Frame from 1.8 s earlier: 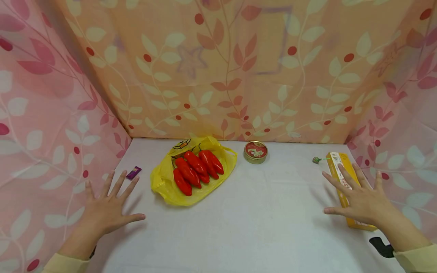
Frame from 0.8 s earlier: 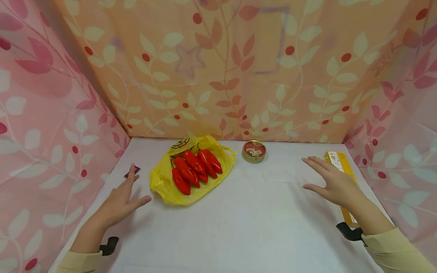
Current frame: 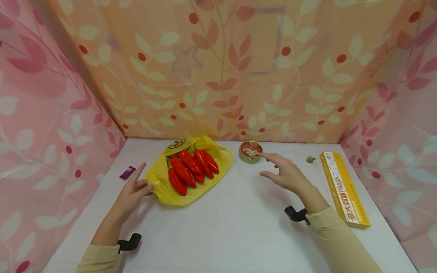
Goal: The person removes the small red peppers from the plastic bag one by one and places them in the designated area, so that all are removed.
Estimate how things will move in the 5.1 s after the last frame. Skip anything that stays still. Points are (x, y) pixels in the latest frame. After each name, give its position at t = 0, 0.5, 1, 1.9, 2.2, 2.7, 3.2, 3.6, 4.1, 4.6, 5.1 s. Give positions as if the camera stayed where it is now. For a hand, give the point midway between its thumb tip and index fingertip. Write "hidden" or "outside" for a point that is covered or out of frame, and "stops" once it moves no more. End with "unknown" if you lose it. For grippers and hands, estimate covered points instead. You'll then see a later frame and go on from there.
small red pepper: (203, 165) (203, 165) (203, 165) (203, 162) (203, 162) (202, 162) (207, 162) (220, 162) (236, 164) (256, 169) (277, 177)
left hand: (149, 175) (157, 183) (155, 180) stops
right hand: (260, 166) (235, 162) (220, 161) (199, 159) (198, 162) (196, 161) (200, 156) (213, 153) (230, 155) (251, 160) (273, 168)

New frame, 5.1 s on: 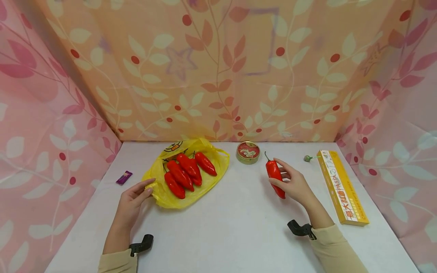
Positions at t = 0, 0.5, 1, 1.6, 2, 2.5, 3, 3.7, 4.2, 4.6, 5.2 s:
small red pepper: (275, 178) (294, 187) (308, 193) (312, 195) (317, 197) (313, 194) stops
right hand: (271, 169) (290, 177) (303, 183) (307, 184) (304, 175) (284, 165) (267, 162) (240, 162) (221, 161) (207, 162) (199, 160)

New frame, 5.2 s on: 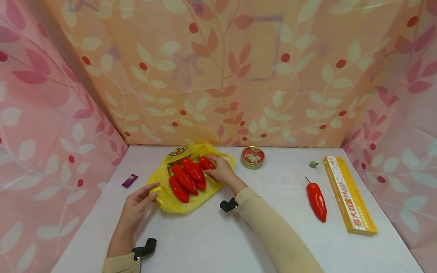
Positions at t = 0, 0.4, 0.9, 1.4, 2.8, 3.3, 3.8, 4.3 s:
small red pepper: (208, 165) (208, 166) (213, 170) (219, 180) (272, 193) (298, 199) (304, 202) (307, 204)
right hand: (204, 164) (205, 166) (213, 169) (217, 181) (270, 183) (295, 190) (301, 194) (304, 195)

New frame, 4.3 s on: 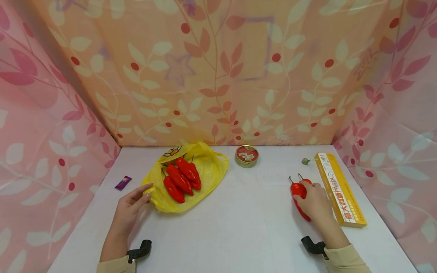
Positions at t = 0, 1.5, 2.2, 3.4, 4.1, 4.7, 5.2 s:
small red pepper: (186, 170) (186, 170) (186, 170) (185, 166) (198, 171) (216, 169) (232, 175)
right hand: (298, 191) (236, 165) (207, 163) (184, 165) (195, 171) (210, 170) (226, 176)

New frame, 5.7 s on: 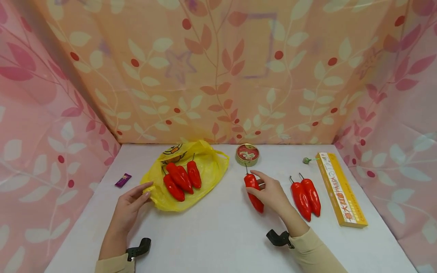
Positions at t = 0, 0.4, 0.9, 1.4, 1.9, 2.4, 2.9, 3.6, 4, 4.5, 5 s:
small red pepper: (254, 192) (274, 193) (286, 197) (288, 198) stops
right hand: (249, 180) (271, 182) (284, 186) (286, 186) (266, 175) (237, 167) (214, 160) (195, 162) (193, 167) stops

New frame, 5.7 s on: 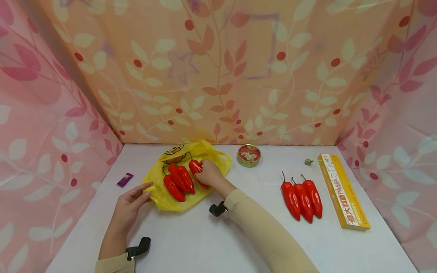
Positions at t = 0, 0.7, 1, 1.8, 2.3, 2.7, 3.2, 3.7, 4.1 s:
small red pepper: (198, 172) (204, 180) (208, 184) (220, 188) (231, 189) (240, 191) (255, 196) (271, 196) (278, 200)
right hand: (196, 172) (199, 173) (202, 175) (215, 179) (225, 180) (235, 182) (251, 185) (268, 186) (276, 189)

